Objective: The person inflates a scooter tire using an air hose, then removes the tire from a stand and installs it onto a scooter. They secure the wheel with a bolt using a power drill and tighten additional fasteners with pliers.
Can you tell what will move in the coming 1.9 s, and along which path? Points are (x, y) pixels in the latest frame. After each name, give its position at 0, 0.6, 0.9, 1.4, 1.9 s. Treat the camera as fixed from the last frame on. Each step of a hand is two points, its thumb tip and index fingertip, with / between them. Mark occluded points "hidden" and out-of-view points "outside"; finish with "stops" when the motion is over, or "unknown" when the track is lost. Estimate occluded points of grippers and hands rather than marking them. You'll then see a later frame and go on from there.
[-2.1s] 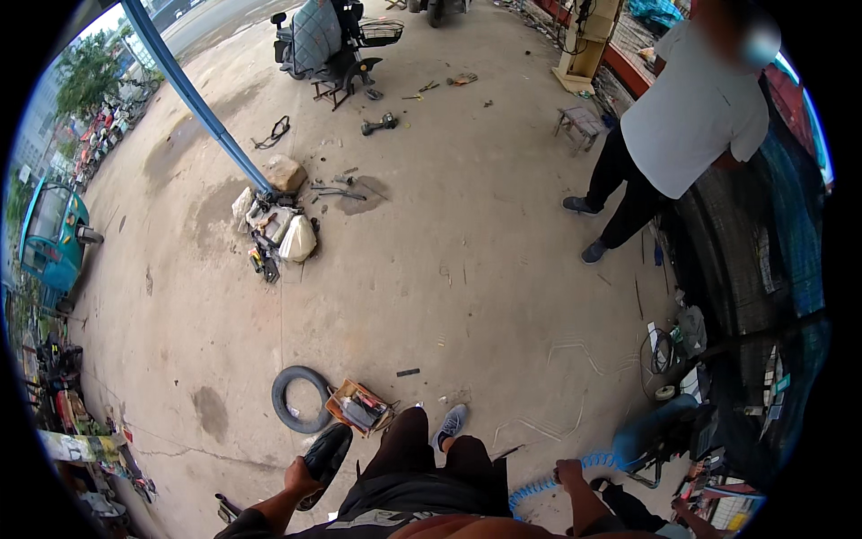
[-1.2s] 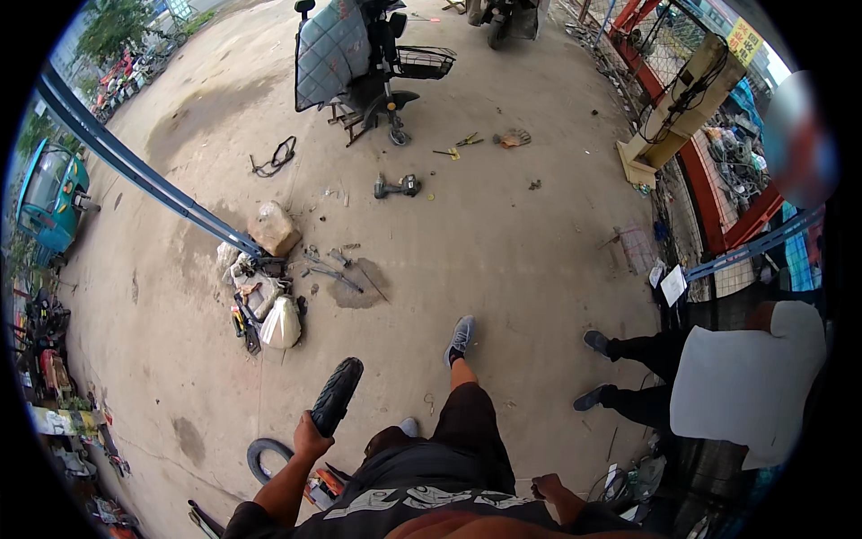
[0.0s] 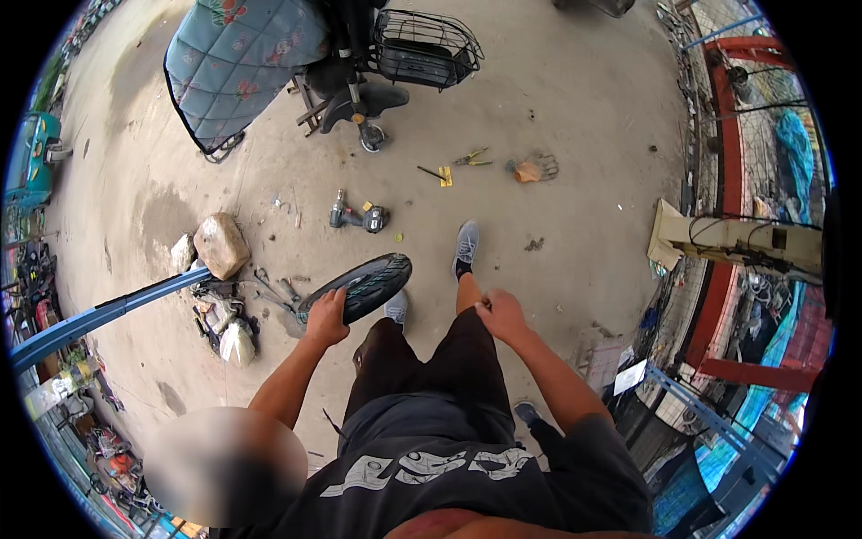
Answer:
scooter wheel with black tire: (357, 290) (428, 216) (417, 182) (419, 170) (419, 171)
black scooter with wire basket and quilted cover: (345, 49) (345, 49) (345, 49) (345, 49) (355, 73)
left hand: (342, 324)/(343, 295) (419, 233)/(433, 214) (417, 192)/(434, 181) (454, 106)/(467, 92) (474, 73)/(466, 60)
right hand: (478, 309)/(484, 300) (449, 242)/(444, 213) (443, 207)/(448, 190) (411, 173)/(415, 160) (412, 167)/(421, 155)

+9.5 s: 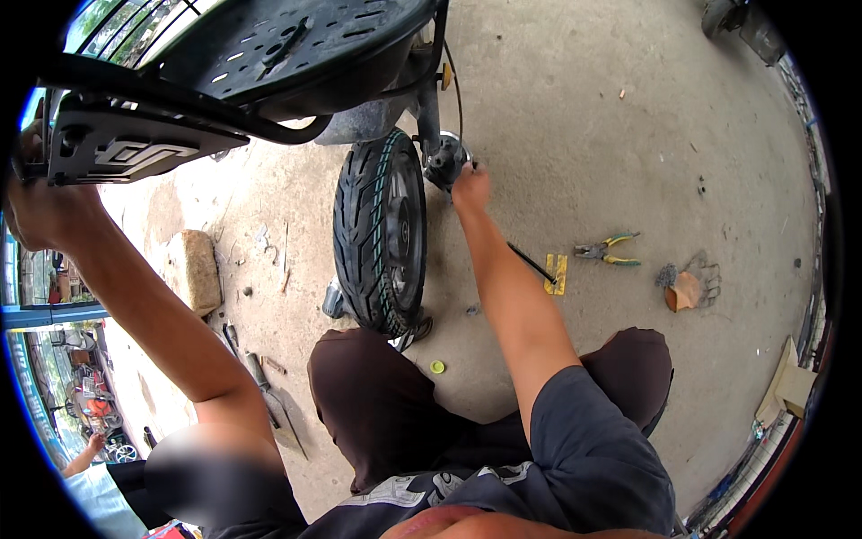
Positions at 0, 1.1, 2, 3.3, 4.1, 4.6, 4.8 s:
round gray drum brake plate: (446, 160) (449, 189) (432, 210) (402, 219) stops
black scooter with wire basket and quilted cover: hidden (310, 53) (298, 49) (301, 44) (314, 38) (290, 55) (296, 56)
right hand: (457, 163)/(468, 169) (473, 193)/(477, 206) (446, 210)/(452, 225) (417, 221)/(413, 235) stops

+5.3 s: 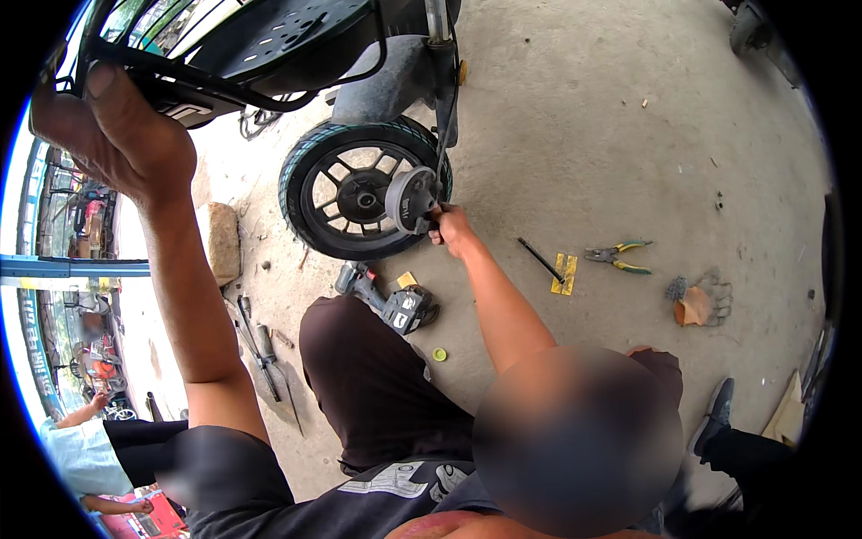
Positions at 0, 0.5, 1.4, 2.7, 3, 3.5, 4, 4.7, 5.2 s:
scooter wheel with black tire: (364, 190) (364, 190) (370, 194) (397, 201) (395, 200) (391, 197) (395, 195) (398, 196) (401, 190)
round gray drum brake plate: (414, 201) (412, 197) (424, 192) (429, 197) (429, 196) (429, 193) (428, 185) stops
black scooter with wire basket and quilted cover: (310, 40) (394, 8) stops
right hand: (431, 200)/(426, 211) (430, 197)/(423, 208) (440, 194)/(434, 207) (442, 211)/(442, 217) (442, 207)/(441, 215) (441, 204)/(440, 212) (439, 196)/(437, 210) (435, 192)/(427, 203) (452, 149)/(440, 154)

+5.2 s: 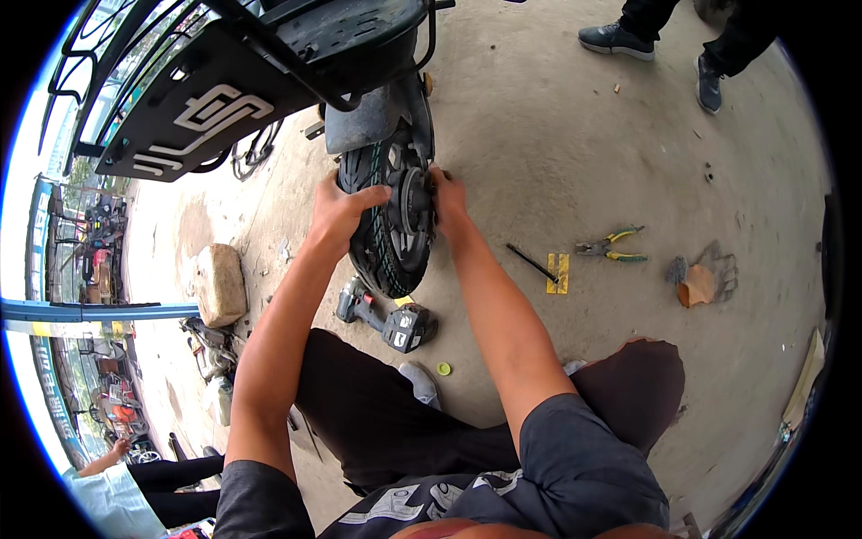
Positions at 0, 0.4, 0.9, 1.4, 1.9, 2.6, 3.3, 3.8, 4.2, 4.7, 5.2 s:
scooter wheel with black tire: (387, 213) (392, 208) (396, 204) (393, 208) (398, 204) (412, 199) (402, 206) (384, 207) stops
round gray drum brake plate: (415, 201) (417, 195) (413, 196) (406, 197) (412, 191) (422, 189) (415, 193) (413, 200) (436, 189) (435, 172) (415, 176)
left hand: (386, 191)/(374, 175) (393, 176)/(382, 163) (395, 166)/(385, 149) (386, 160)/(386, 155) (380, 148)/(380, 145) (397, 166)/(390, 149) (385, 169)/(376, 155) (375, 184)/(369, 165) stops
right hand: (433, 166)/(423, 173) (433, 158)/(428, 169) (435, 157)/(418, 163) (434, 155)/(418, 165) (433, 152)/(421, 164) (435, 151)/(414, 155) (418, 174)/(422, 175) (390, 224)/(432, 176) (421, 189)/(449, 164) (423, 180)/(446, 150) (409, 199)/(435, 157)

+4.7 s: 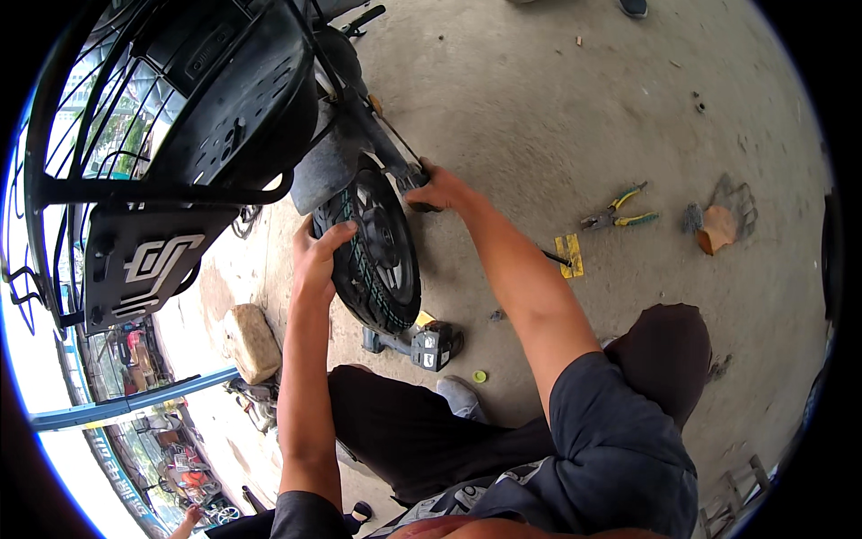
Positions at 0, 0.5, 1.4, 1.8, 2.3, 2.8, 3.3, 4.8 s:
scooter wheel with black tire: (370, 247) (370, 246) (373, 245) (373, 243) (372, 241) (371, 240) (370, 240) (391, 240)
round gray drum brake plate: (418, 187) (398, 198) (387, 217) (383, 215) (383, 211) (379, 209) (377, 210) (412, 211)
left hand: (351, 227)/(343, 206) (350, 225)/(342, 206) (346, 215)/(338, 199) (346, 212)/(337, 197) (343, 209)/(338, 195) (339, 207)/(337, 198) (339, 206)/(336, 196) (368, 188)/(363, 178)
right hand: (407, 200)/(423, 160) (398, 223)/(413, 172) (378, 212)/(389, 211) (376, 209)/(388, 205) (373, 203)/(391, 200) (367, 211)/(391, 199) (365, 223)/(390, 198) (385, 225)/(392, 205)

